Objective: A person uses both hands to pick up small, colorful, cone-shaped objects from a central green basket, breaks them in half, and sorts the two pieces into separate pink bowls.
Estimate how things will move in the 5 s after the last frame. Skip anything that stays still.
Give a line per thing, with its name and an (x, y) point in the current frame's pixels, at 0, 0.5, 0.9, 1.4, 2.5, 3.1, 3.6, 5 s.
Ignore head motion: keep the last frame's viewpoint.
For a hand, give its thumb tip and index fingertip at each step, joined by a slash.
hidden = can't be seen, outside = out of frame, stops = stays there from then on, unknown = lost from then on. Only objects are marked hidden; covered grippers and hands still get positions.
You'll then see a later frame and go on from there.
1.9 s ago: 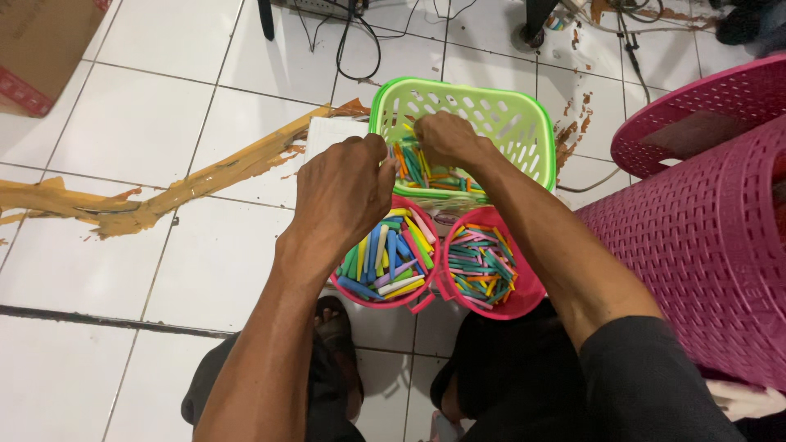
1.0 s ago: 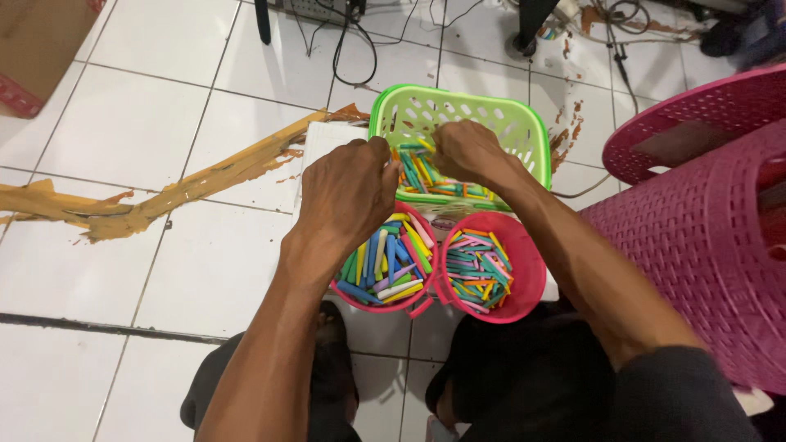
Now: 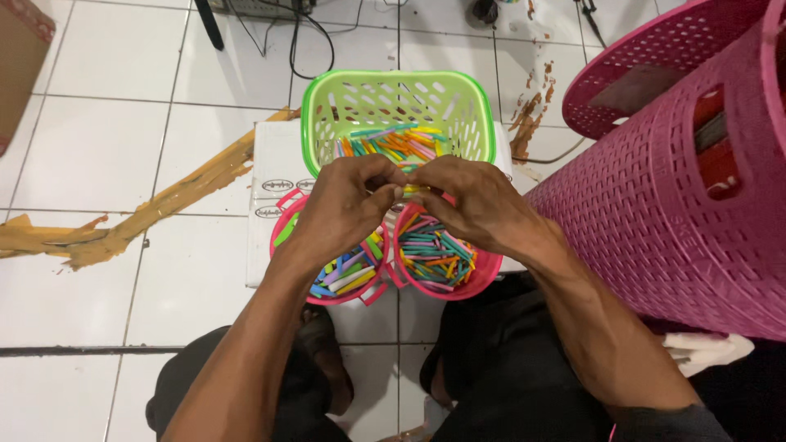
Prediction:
small yellow stick: hidden hidden hidden hidden hidden (402, 119) (404, 174) (407, 189)
left hand: (394, 191)/(407, 185) (395, 192)/(398, 193) (381, 187)/(379, 193) (365, 184)/(359, 186) (363, 191)/(365, 188) (363, 185)/(363, 175) (399, 165)/(403, 164) (405, 192)/(411, 187)
right hand: (418, 193)/(409, 187) (440, 216)/(445, 219) (436, 222)/(426, 231) (438, 188)/(426, 192) (429, 138)/(430, 138) (413, 135)/(406, 131) (412, 191)/(404, 182) (411, 202)/(410, 200)

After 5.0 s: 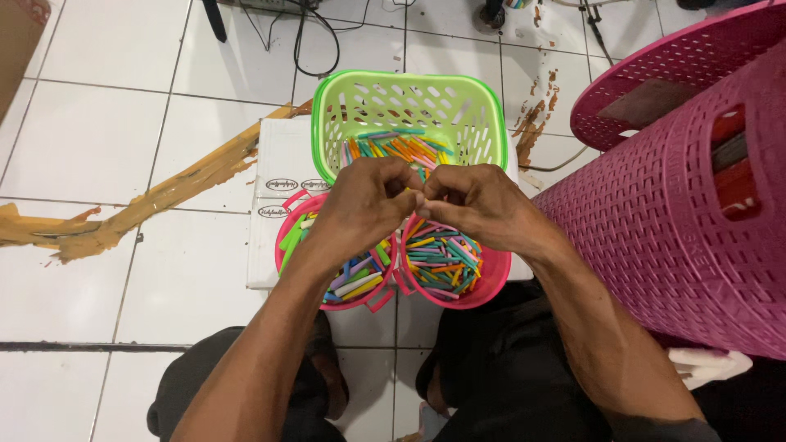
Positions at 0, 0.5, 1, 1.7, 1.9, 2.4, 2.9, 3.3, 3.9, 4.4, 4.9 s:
small yellow stick: (418, 196) (424, 207) (436, 228) hidden hidden hidden hidden hidden hidden hidden hidden
left hand: (416, 200)/(422, 195) (411, 206)/(419, 201) (403, 209)/(407, 206) (390, 188)/(370, 206) (373, 184)/(353, 197) (350, 170)/(333, 180) (351, 184)/(338, 190) (348, 185)/(339, 193) (345, 187)/(341, 188) stops
right hand: (421, 209)/(421, 208) (427, 216)/(423, 215) (453, 238)/(456, 237) (461, 262)/(466, 264) (449, 238)/(453, 244) (396, 178)/(392, 176) (380, 170)/(393, 165) (362, 185)/(379, 189) (381, 181)/(386, 182) (367, 189)/(382, 187) (375, 179)/(390, 182)

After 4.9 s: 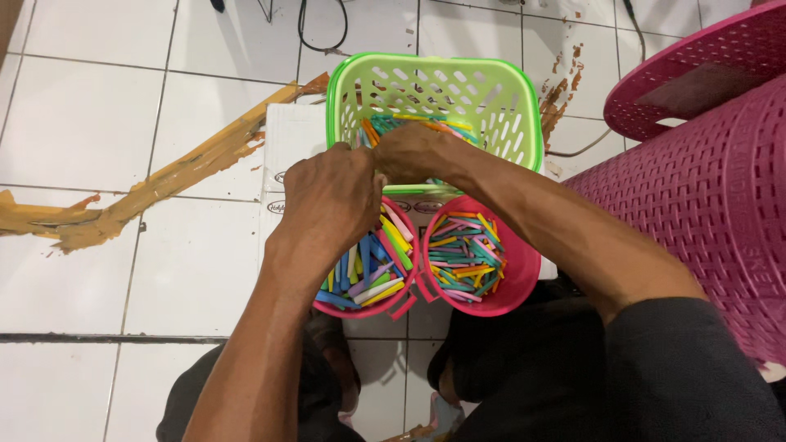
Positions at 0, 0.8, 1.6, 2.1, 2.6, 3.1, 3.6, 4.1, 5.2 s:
small pink stick: hidden hidden (430, 171) (441, 183) (452, 177) (461, 179) (462, 195) hidden hidden
left hand: (362, 181)/(362, 181) (364, 173)/(357, 177) (429, 185)/(439, 169) (445, 191)/(452, 181) (427, 174)/(433, 178) (443, 184)/(449, 187) (446, 189)/(451, 188) (445, 188)/(445, 174) (396, 149)/(401, 146)
right hand: (394, 168)/(410, 171) (398, 146)/(403, 150) (448, 181)/(439, 174) (459, 191)/(451, 180) (469, 196)/(459, 171) (481, 184)/(473, 177) (472, 198)/(464, 196) (497, 245)/(487, 232) (420, 149)/(418, 150)

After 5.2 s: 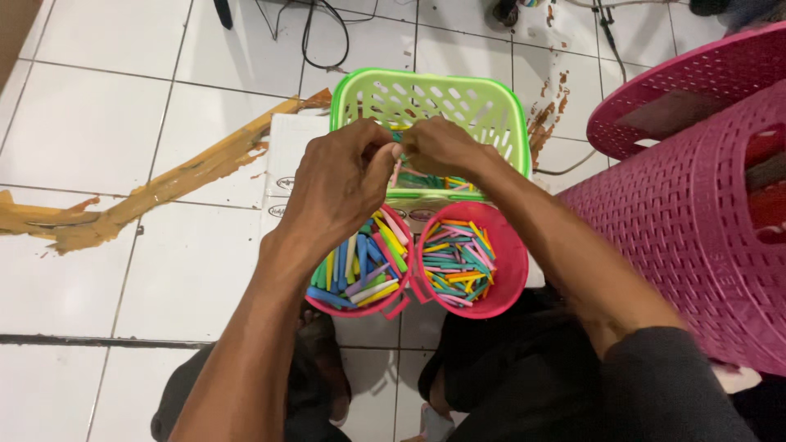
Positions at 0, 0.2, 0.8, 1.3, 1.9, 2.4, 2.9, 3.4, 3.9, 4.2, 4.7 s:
small teal stick: hidden hidden (416, 170) (424, 184) (447, 176) (453, 180) (451, 183) (450, 197) hidden hidden hidden
left hand: (391, 153)/(396, 152) (390, 149)/(394, 148) (409, 195)/(412, 162) (424, 195)/(435, 179) (430, 180)/(444, 175) (438, 185)/(449, 177) (434, 189)/(447, 182) (432, 206)/(438, 204) (412, 181)/(408, 184) (399, 178)/(393, 181) (400, 186)/(389, 185)
right hand: (413, 160)/(412, 160) (398, 157)/(406, 157) (435, 186)/(429, 189) (437, 198)/(429, 194) (454, 186)/(449, 174) (456, 188)/(448, 173) (454, 188)/(450, 178) (454, 197)/(446, 196) (469, 231)/(454, 229) (452, 244)/(451, 244) (459, 163)/(454, 162)

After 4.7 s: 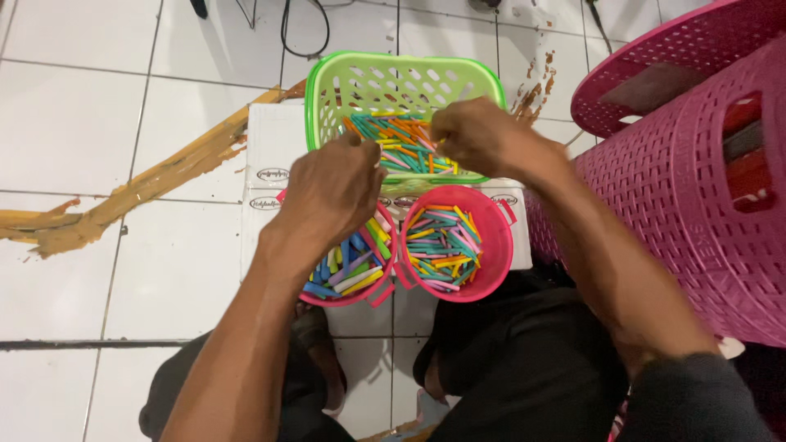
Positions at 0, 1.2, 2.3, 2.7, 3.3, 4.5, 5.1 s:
small orange stick: hidden hidden (412, 157) (423, 154) (428, 146) hidden hidden
left hand: (379, 172)/(369, 171) (369, 184)/(363, 180) (418, 161)/(430, 148) (421, 161)/(430, 148) (411, 150)/(420, 146) (403, 160)/(407, 159) (373, 168)/(365, 166)
right hand: (441, 146)/(435, 147) (426, 155)/(424, 158) (431, 161)/(427, 152) (436, 160)/(434, 149) (449, 158)/(442, 143) (461, 222)/(451, 218) (453, 225)/(451, 225)

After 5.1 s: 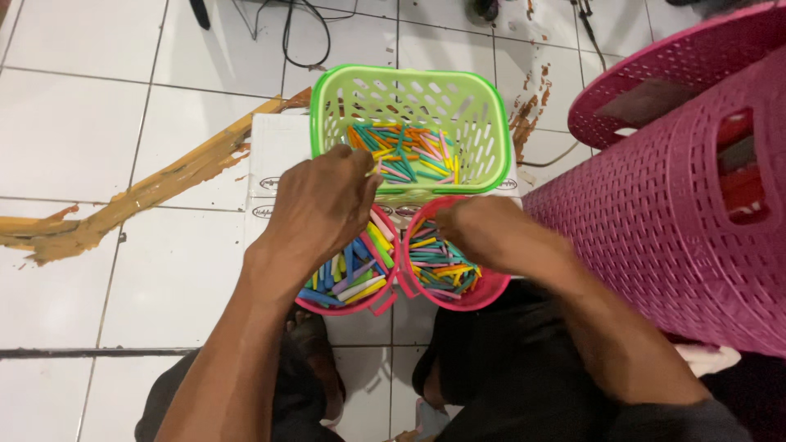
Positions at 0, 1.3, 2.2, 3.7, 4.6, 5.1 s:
small pink stick: hidden (429, 128) (437, 180) (440, 179) (442, 183) (456, 207)
left hand: (375, 181)/(367, 179) (378, 204)/(375, 191) (431, 188)/(435, 179) (431, 184)/(428, 178) (437, 189)/(438, 186) (433, 209)/(422, 211)
right hand: (453, 236)/(451, 235) (442, 141)/(435, 127) (437, 189)/(434, 173) (456, 184)/(449, 176) (449, 185)/(443, 177) (446, 207)/(438, 204)

